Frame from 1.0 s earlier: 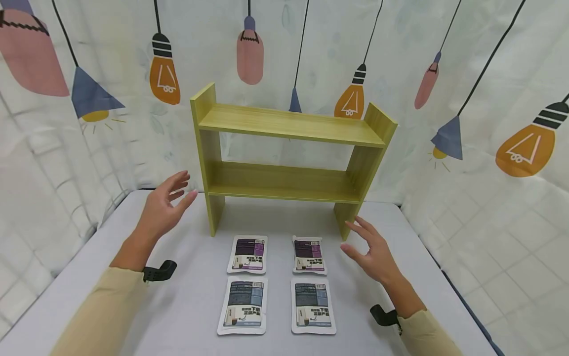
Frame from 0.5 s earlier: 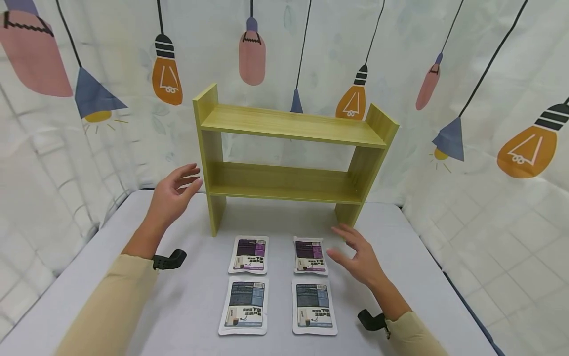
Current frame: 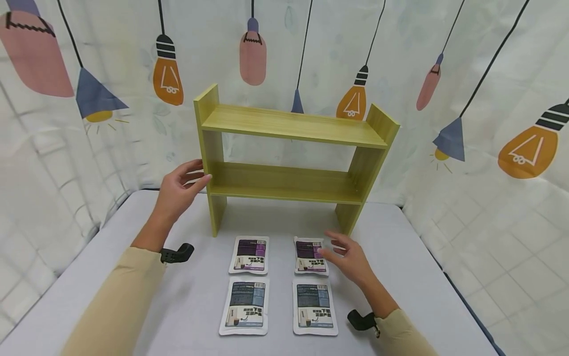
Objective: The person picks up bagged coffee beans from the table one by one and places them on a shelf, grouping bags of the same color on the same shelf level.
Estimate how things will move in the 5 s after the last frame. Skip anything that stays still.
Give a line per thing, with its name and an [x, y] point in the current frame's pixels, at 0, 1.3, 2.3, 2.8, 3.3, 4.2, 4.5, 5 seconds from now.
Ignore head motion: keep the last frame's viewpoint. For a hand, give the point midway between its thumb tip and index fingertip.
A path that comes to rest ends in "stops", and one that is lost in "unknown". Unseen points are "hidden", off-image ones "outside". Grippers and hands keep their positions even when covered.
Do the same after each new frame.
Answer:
right hand: [313, 244] [302, 258] [302, 258] [303, 257] [301, 257] [305, 255] [305, 252] [308, 247]

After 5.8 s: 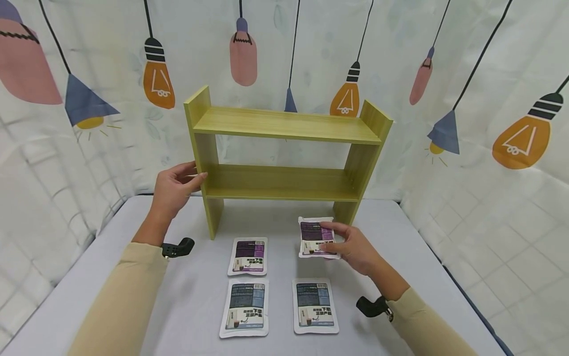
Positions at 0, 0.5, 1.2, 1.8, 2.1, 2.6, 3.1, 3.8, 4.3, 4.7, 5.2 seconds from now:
purple and white coffee bag: [318, 237] [320, 233] [323, 226] [327, 216] [329, 210] [331, 198] [336, 187] [338, 176] [341, 165] [340, 158] [339, 150]
right hand: [311, 238] [313, 232] [318, 225] [321, 215] [323, 209] [326, 196] [330, 185] [333, 172] [336, 160] [336, 152] [334, 143]

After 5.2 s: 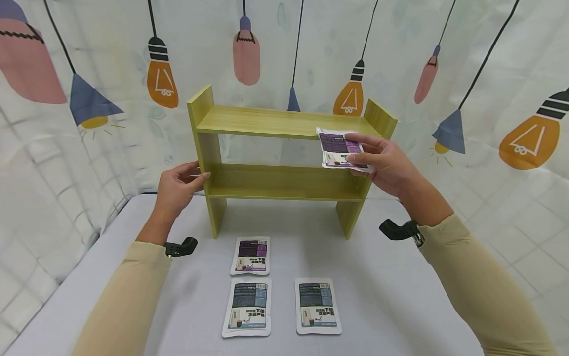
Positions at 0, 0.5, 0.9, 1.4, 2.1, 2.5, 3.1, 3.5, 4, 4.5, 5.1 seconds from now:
purple and white coffee bag: [343, 149] [343, 141] [343, 139] [342, 138] [341, 134] [340, 131] [338, 129] [336, 127] [335, 126] stops
right hand: [338, 142] [338, 135] [339, 136] [341, 137] [340, 135] [341, 131] [338, 131] [336, 130] stops

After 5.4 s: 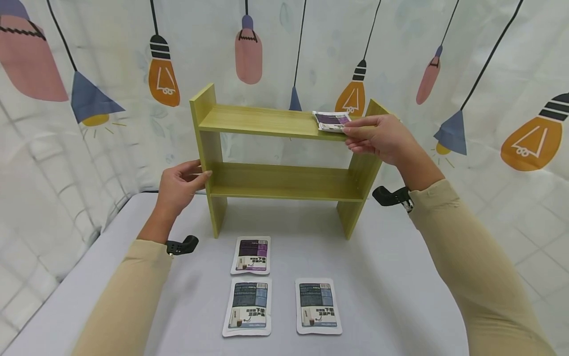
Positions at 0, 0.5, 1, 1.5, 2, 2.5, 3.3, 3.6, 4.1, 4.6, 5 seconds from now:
right hand: [336, 128] [336, 126] [335, 126] [338, 124] [332, 146] [312, 179] [284, 219] [277, 229] [265, 236] [254, 244] [248, 251]

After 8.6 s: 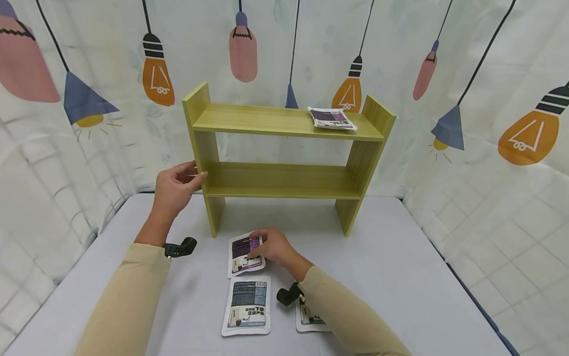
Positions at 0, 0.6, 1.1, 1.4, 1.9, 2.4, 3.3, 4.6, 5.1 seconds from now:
purple and white coffee bag: [246, 253] [248, 253] [249, 252] [251, 251] [254, 247] [256, 244] [257, 240] [261, 228] [261, 220]
right hand: [238, 250] [239, 248] [241, 248] [242, 247] [246, 245] [250, 242] [252, 236] [256, 224] [257, 215]

